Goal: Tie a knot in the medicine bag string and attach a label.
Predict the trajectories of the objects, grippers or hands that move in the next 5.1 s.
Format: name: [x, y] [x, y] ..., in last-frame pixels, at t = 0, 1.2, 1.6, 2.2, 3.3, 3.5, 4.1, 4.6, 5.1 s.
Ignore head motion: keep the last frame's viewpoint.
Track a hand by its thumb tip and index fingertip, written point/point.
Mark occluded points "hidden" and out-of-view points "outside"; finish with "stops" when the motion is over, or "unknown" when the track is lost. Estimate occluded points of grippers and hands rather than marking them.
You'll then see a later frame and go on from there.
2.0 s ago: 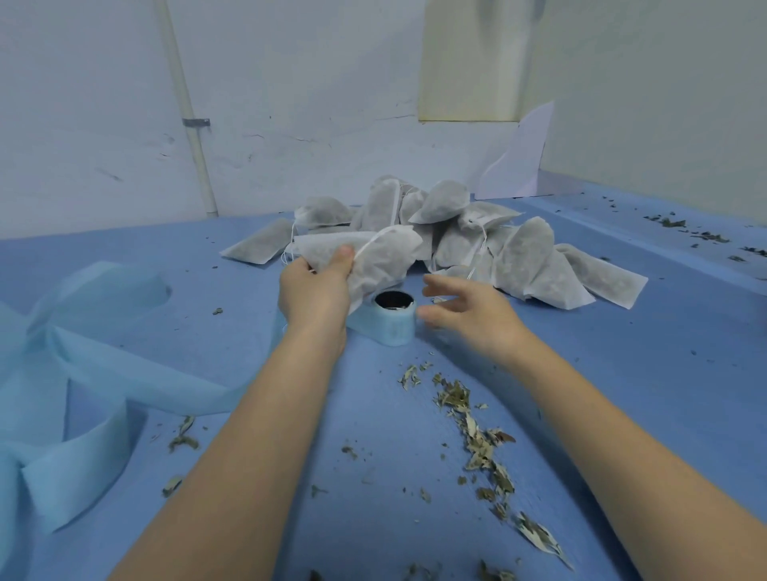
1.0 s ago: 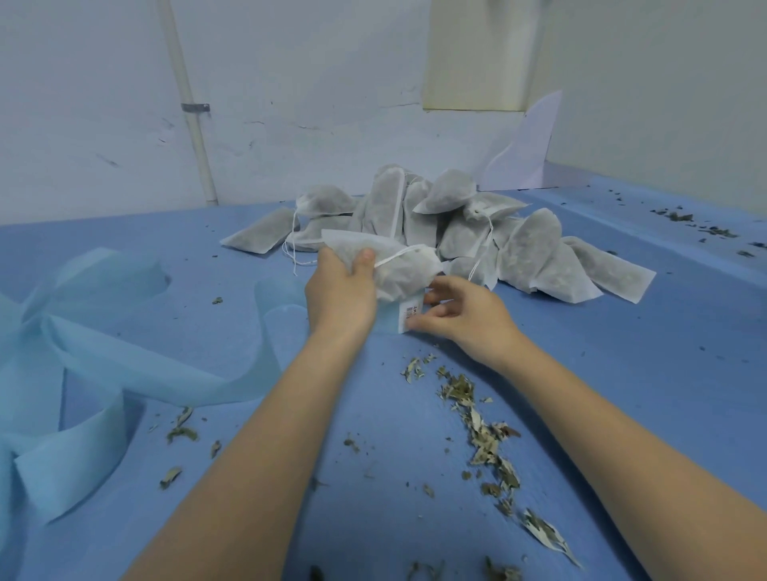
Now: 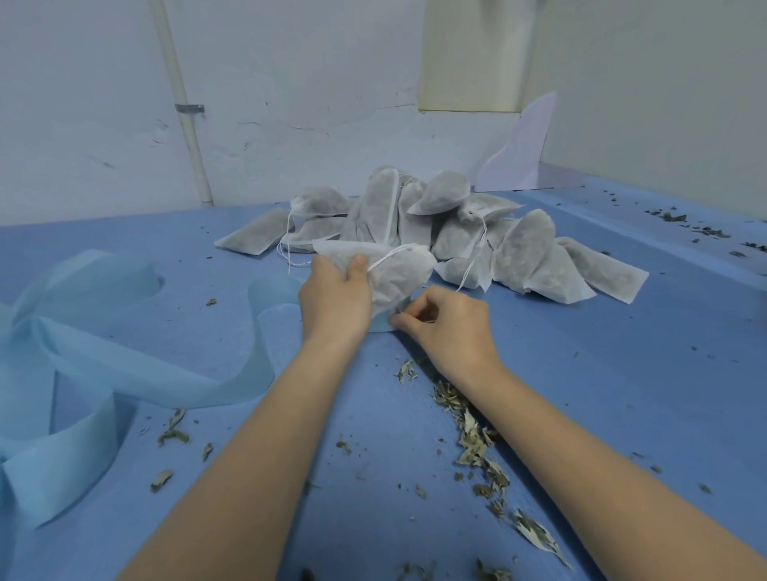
white herb bag with drawstring: [383, 271] [420, 269] [426, 270] [403, 270] [388, 178] stops
white herb bag with drawstring: [381, 204] [381, 204] [381, 204] [381, 204] [378, 201] [374, 205] [385, 227] [388, 267] [378, 369]
small white barcode label: hidden [431, 269] [440, 278] [400, 266] hidden hidden hidden hidden hidden
left hand: [350, 249]/[340, 266] [424, 276]/[419, 258] [441, 301]/[432, 263] [380, 231]/[386, 252] [318, 248]/[328, 243] [322, 251]/[330, 243] [351, 250]/[351, 237] [351, 271]/[347, 265] [432, 306]/[427, 248]
right hand: [390, 317]/[404, 324] [418, 268]/[453, 223] [437, 241]/[449, 240] [410, 267]/[442, 254] [365, 226]/[377, 245] [370, 224]/[381, 248] [377, 267]/[364, 239] [436, 244]/[429, 266] [415, 254]/[405, 293]

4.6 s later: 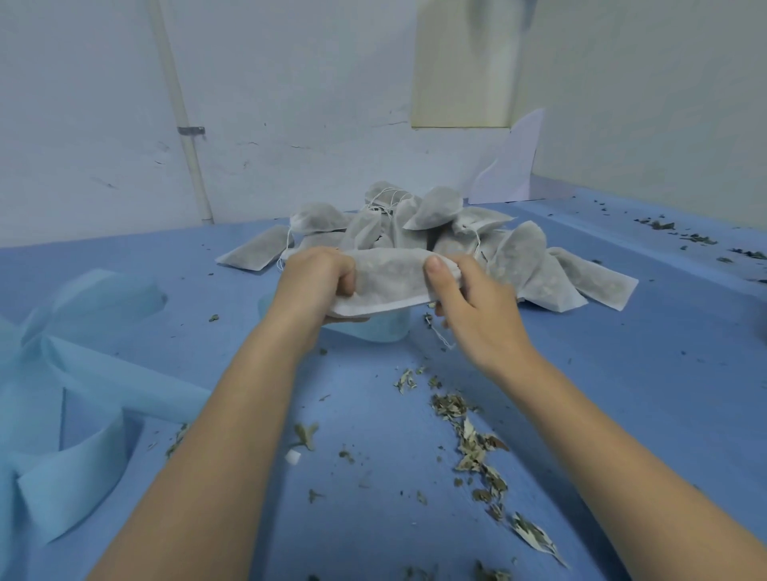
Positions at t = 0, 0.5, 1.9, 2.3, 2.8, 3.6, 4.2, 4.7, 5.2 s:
white herb bag with drawstring: [386, 280] [377, 380] [384, 390] [392, 389] [393, 392] [311, 345] [326, 366] stops
left hand: [351, 285]/[346, 280] [429, 317]/[423, 262] [420, 253]/[416, 287] [417, 260]/[417, 268] [414, 262]/[422, 276] [425, 270]/[431, 277] [414, 276]/[429, 289] [422, 268]/[436, 264] [419, 259]/[422, 269]
right hand: [430, 258]/[425, 279] [411, 268]/[403, 306] [454, 278]/[429, 247] [427, 292]/[407, 240] [431, 291]/[401, 250] [434, 267]/[431, 286] [434, 287]/[425, 287] [438, 279]/[436, 281] [431, 276]/[425, 279]

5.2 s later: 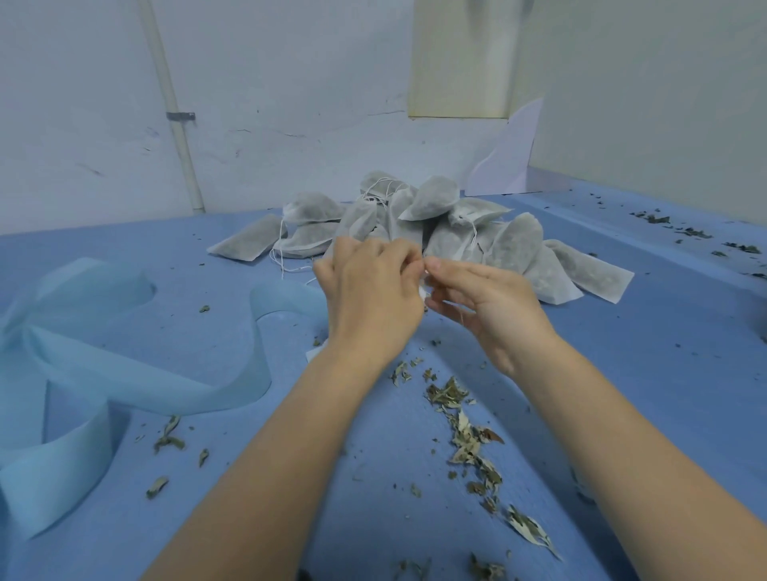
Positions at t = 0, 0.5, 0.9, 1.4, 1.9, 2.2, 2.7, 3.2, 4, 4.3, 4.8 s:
white herb bag with drawstring: [318, 352] [432, 395] [430, 371] [474, 317] [433, 299] [412, 289] [377, 262] [348, 263] [370, 273] stops
label roll with light blue backing strip: hidden hidden hidden [386, 304] [386, 304] [386, 304] [386, 304] [371, 308] [388, 318] stops
left hand: [415, 248]/[418, 259] [397, 243]/[404, 251] [407, 247]/[408, 252] [484, 297]/[456, 302] [418, 257]/[422, 270] [429, 263]/[421, 268] [360, 238]/[338, 247] [330, 245]/[317, 259] [347, 251]/[325, 260] [344, 250]/[322, 263] [347, 251]/[326, 267]
right hand: [426, 266]/[420, 270] [425, 259]/[430, 274] [444, 246]/[444, 249] [542, 250]/[538, 250] [457, 252]/[455, 252] [430, 269]/[433, 268] [442, 263]/[433, 251] [366, 319]/[363, 275] [390, 324]/[395, 297] [393, 317]/[402, 310] [397, 317]/[400, 294]

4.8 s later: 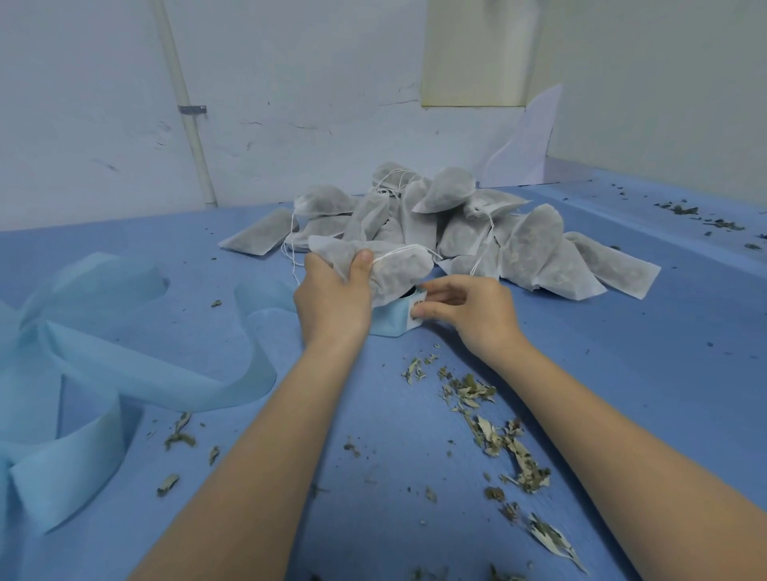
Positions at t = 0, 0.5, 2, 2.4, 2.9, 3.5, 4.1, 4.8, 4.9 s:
white herb bag with drawstring: [383, 270] [384, 269] [414, 260] [414, 265] [400, 254] [409, 178] hidden hidden hidden
white herb bag with drawstring: [447, 190] [447, 190] [447, 190] [447, 190] [447, 190] [447, 190] [453, 192] [412, 223] [416, 215]
small white barcode label: [416, 311] [414, 317] [440, 268] [441, 266] [409, 241] hidden hidden hidden hidden
left hand: [359, 245]/[337, 262] [357, 244]/[335, 262] [455, 285]/[415, 244] [452, 262]/[426, 249] [374, 219]/[377, 245] [350, 243]/[357, 243] [342, 257]/[345, 239] [415, 251]/[412, 199] [429, 242]/[411, 201]
right hand: [410, 313]/[414, 289] [407, 312]/[422, 316] [436, 236]/[435, 235] [435, 228]/[427, 253] [417, 242]/[451, 242] [398, 190]/[387, 183] [423, 190]/[444, 183] [419, 245]/[419, 186] [438, 240]/[448, 174]

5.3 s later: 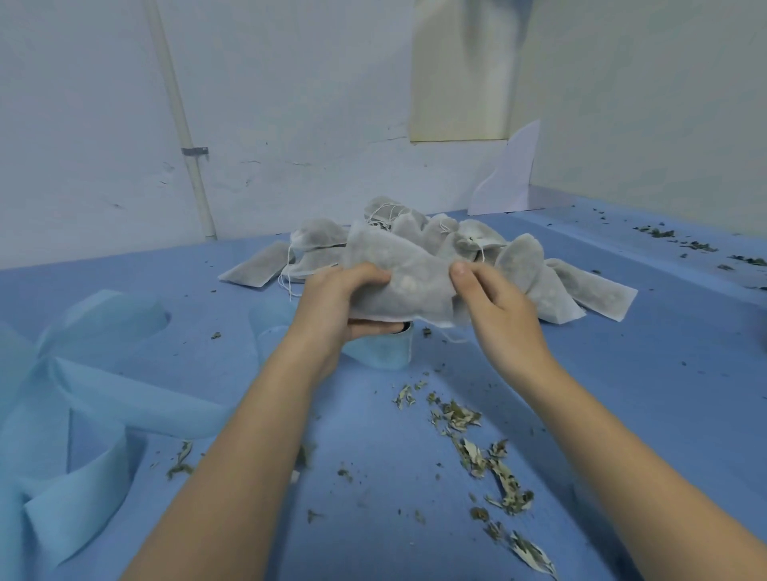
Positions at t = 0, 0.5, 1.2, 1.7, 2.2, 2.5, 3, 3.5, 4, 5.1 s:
white herb bag with drawstring: [401, 278] [411, 320] [404, 322] [356, 396] [357, 387] [360, 391] [368, 394] [391, 385] [381, 400] [365, 409]
left hand: [386, 278]/[392, 277] [437, 321]/[433, 252] [393, 332]/[432, 328] [427, 291]/[418, 325] [403, 278]/[404, 285] [420, 289]/[418, 295] [428, 291]/[432, 298] [425, 284]/[427, 296] [401, 278]/[414, 292] [415, 288]/[421, 302]
right hand: [453, 263]/[440, 280] [421, 281]/[418, 307] [422, 294]/[437, 340] [449, 303]/[452, 305] [446, 315]/[429, 325] [433, 288]/[409, 294] [462, 291]/[458, 297] [437, 317]/[402, 265] [429, 310]/[427, 291] [426, 300]/[422, 306]

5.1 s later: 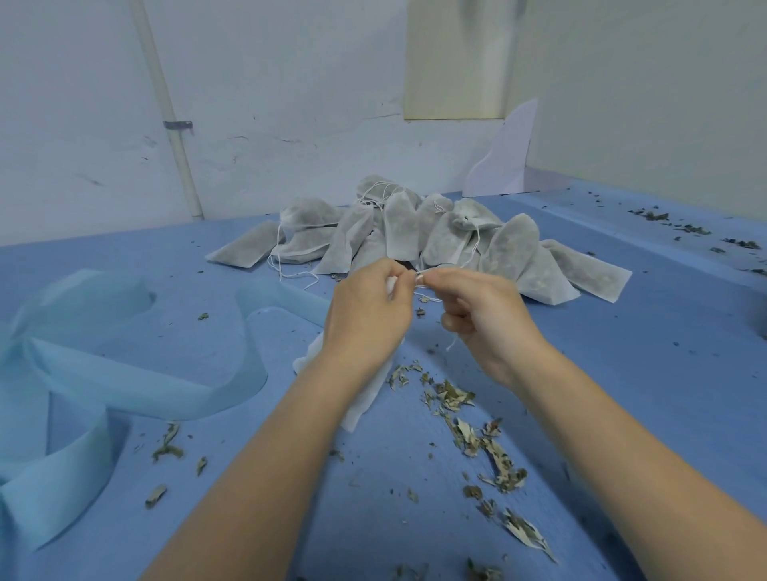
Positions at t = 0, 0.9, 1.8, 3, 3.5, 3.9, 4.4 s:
white herb bag with drawstring: [357, 389] [319, 362] [419, 393] [434, 297] [410, 286] [354, 267] [365, 272]
left hand: [409, 266]/[415, 281] [428, 257]/[425, 267] [365, 229]/[375, 238] [424, 251]/[439, 269] [402, 261]/[399, 268] [338, 247]/[335, 254] [342, 243]/[333, 253]
right hand: [420, 278]/[416, 284] [431, 273]/[432, 285] [399, 254]/[398, 258] [455, 258]/[454, 259] [436, 258]/[421, 255] [391, 331]/[395, 271] [371, 329]/[369, 296]

